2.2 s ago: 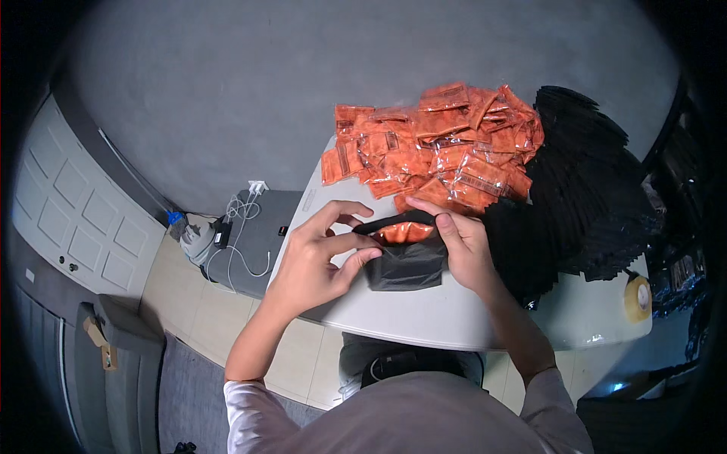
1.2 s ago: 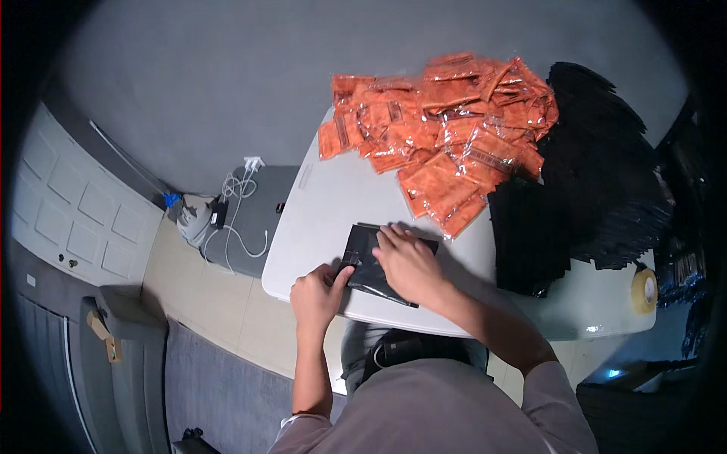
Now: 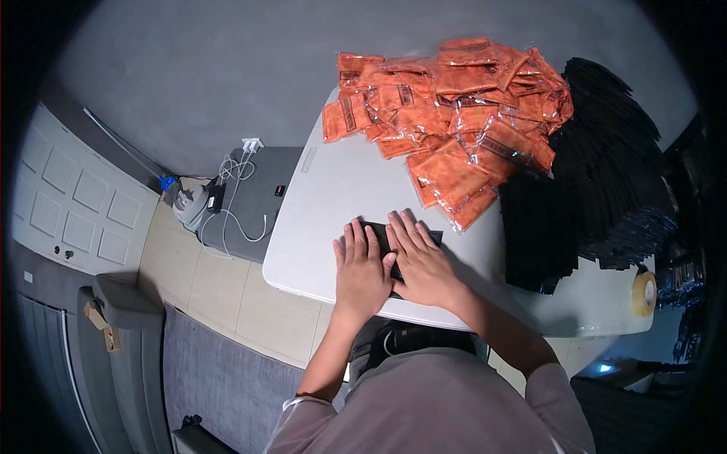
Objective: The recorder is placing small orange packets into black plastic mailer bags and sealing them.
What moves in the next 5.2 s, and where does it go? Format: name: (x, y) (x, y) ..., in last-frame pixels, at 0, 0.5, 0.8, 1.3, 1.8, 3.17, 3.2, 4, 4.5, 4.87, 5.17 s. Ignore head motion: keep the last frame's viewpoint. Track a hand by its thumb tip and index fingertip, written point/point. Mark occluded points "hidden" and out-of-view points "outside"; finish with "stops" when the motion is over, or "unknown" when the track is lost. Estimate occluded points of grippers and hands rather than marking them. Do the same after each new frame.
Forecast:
black plastic mailer bag: (384, 252) (360, 244) (387, 249) (396, 257) (405, 234) (378, 261) (378, 262) (382, 237) (382, 236) (379, 235) (380, 228)
left hand: (392, 252)/(371, 224) (417, 253)/(403, 220) (403, 246)/(379, 211) (360, 237)/(342, 213) (368, 221)/(365, 215) (354, 239)/(350, 208) (354, 240)/(349, 209) (381, 297)/(377, 269) (376, 298)/(372, 289) (366, 280)/(360, 279) (336, 233)/(333, 226)
right hand: (387, 274)/(390, 224) (386, 273)/(390, 228) (380, 281)/(390, 228) (392, 214)/(397, 218) (449, 227)/(450, 220) (359, 230)/(357, 199) (359, 230)/(356, 199) (442, 243)/(425, 232) (440, 248)/(429, 244) (435, 259)/(420, 242) (422, 229)/(421, 214)

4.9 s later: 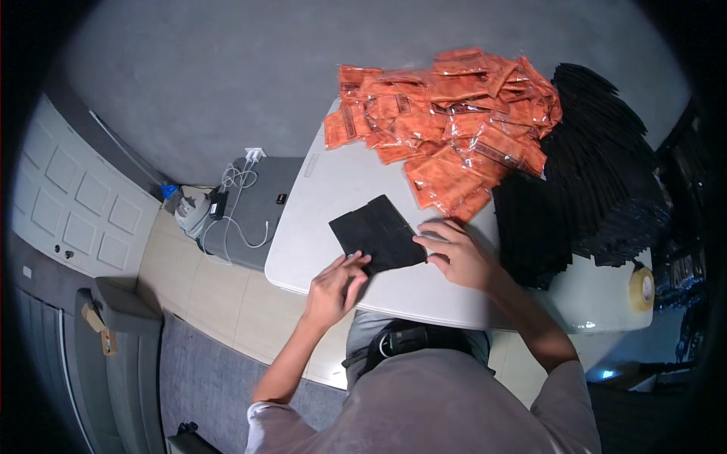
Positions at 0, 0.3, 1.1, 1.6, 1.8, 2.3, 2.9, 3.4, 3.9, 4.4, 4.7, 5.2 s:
black plastic mailer bag: (379, 235) (380, 225) (391, 255) (364, 211) (369, 236) (370, 240) (367, 241) (367, 253) (365, 236) (367, 245) (369, 245) (370, 240)
left hand: (367, 278)/(360, 277) (338, 229)/(336, 223) (357, 227)/(362, 232) (338, 263)/(355, 242) (355, 287)/(364, 270) (358, 291)/(364, 277) (354, 292)/(360, 282) (354, 290)/(359, 282) (349, 276)/(350, 269) (353, 294)/(353, 278) (370, 297)/(374, 270) (367, 272)/(361, 242)
right hand: (433, 258)/(419, 242) (421, 227)/(420, 213) (416, 221)/(426, 232) (423, 227)/(403, 224) (425, 247)/(407, 247) (345, 249)/(326, 237) (343, 257)/(325, 233) (334, 239)/(328, 208) (388, 271)/(382, 248) (411, 273)/(402, 267) (414, 275)/(406, 271) (403, 257)/(402, 252)

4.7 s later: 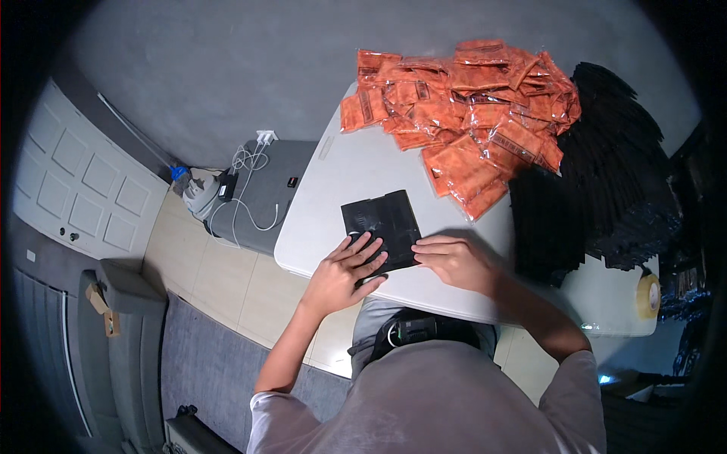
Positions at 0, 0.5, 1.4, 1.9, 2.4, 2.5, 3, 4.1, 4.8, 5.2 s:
black plastic mailer bag: (382, 230) (383, 224) (374, 225) (375, 230) (392, 219) (386, 230) (388, 231) hidden (400, 230) (397, 231)
left hand: (381, 284)/(386, 256) (378, 257)/(374, 227) (360, 247)/(351, 210) stops
right hand: (426, 263)/(418, 259) (416, 244)/(415, 239) (356, 236)/(354, 206) (349, 234)/(349, 202) (359, 258)/(358, 225) (387, 317)/(379, 304) (567, 354)/(562, 346) (585, 342)/(581, 341) (485, 261)/(490, 253) (407, 248)/(411, 241)

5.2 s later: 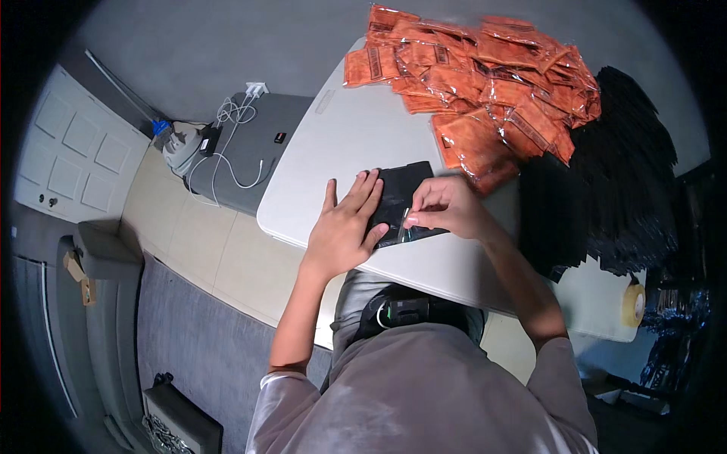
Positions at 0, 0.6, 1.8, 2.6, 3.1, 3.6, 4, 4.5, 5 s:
black plastic mailer bag: (400, 202) (400, 200) (426, 209) (426, 209) (412, 216) (404, 202) (402, 196) (403, 200) hidden
strip of clear tape: (403, 226) (400, 227) (403, 215) (398, 198) (415, 176) (395, 204) (402, 232) (399, 215) (398, 215)
left hand: (383, 227)/(376, 181) (383, 227)/(390, 186) (392, 203)/(389, 179) (389, 211)/(356, 191) (395, 281)/(392, 220) (390, 239)/(384, 219) (393, 232)/(391, 203) (385, 224)/(393, 201) unknown
right hand: (409, 222)/(413, 215) (401, 218)/(403, 210) (417, 212)/(418, 204) (415, 193)/(410, 184) (434, 178)/(430, 168) (419, 214)/(420, 204) (405, 238)/(396, 236) (406, 213)/(404, 211) (405, 215)/(407, 214)

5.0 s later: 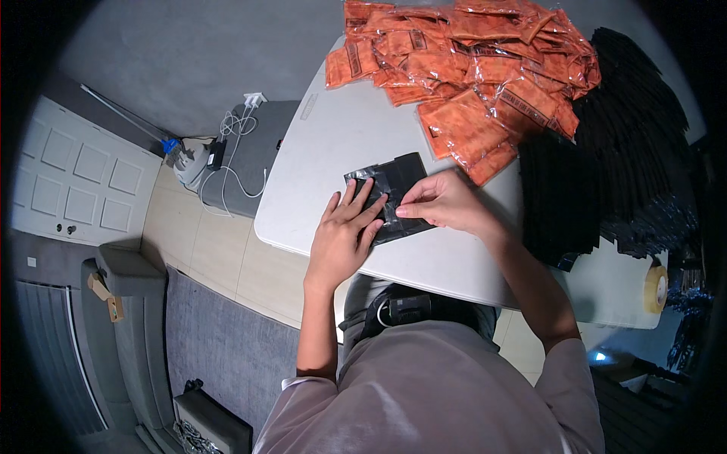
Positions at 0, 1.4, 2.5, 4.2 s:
black plastic mailer bag: hidden (386, 193) (397, 206) (395, 195)
right hand: (398, 212)/(402, 210) (389, 239)/(395, 200) (386, 183)/(387, 155) (372, 237)/(403, 161)

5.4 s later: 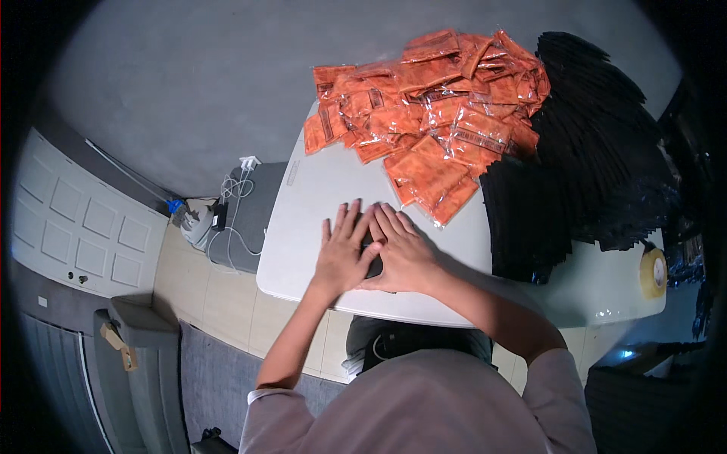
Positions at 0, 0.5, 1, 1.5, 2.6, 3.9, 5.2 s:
black plastic mailer bag: (371, 250) (362, 246) (363, 241) (356, 222) (685, 130) hidden hidden
black plastic mailer bag: hidden hidden hidden hidden (524, 217) (524, 217) (368, 246)
left hand: (380, 244)/(368, 209) (349, 218)/(341, 203) (324, 201)/(330, 202) (301, 196)/(311, 186) (293, 250)/(305, 241) (291, 253)/(304, 248) (280, 250)/(292, 238)
right hand: (362, 282)/(374, 213) (365, 286)/(374, 212) (375, 224)/(396, 178) (379, 221)/(406, 233) unknown

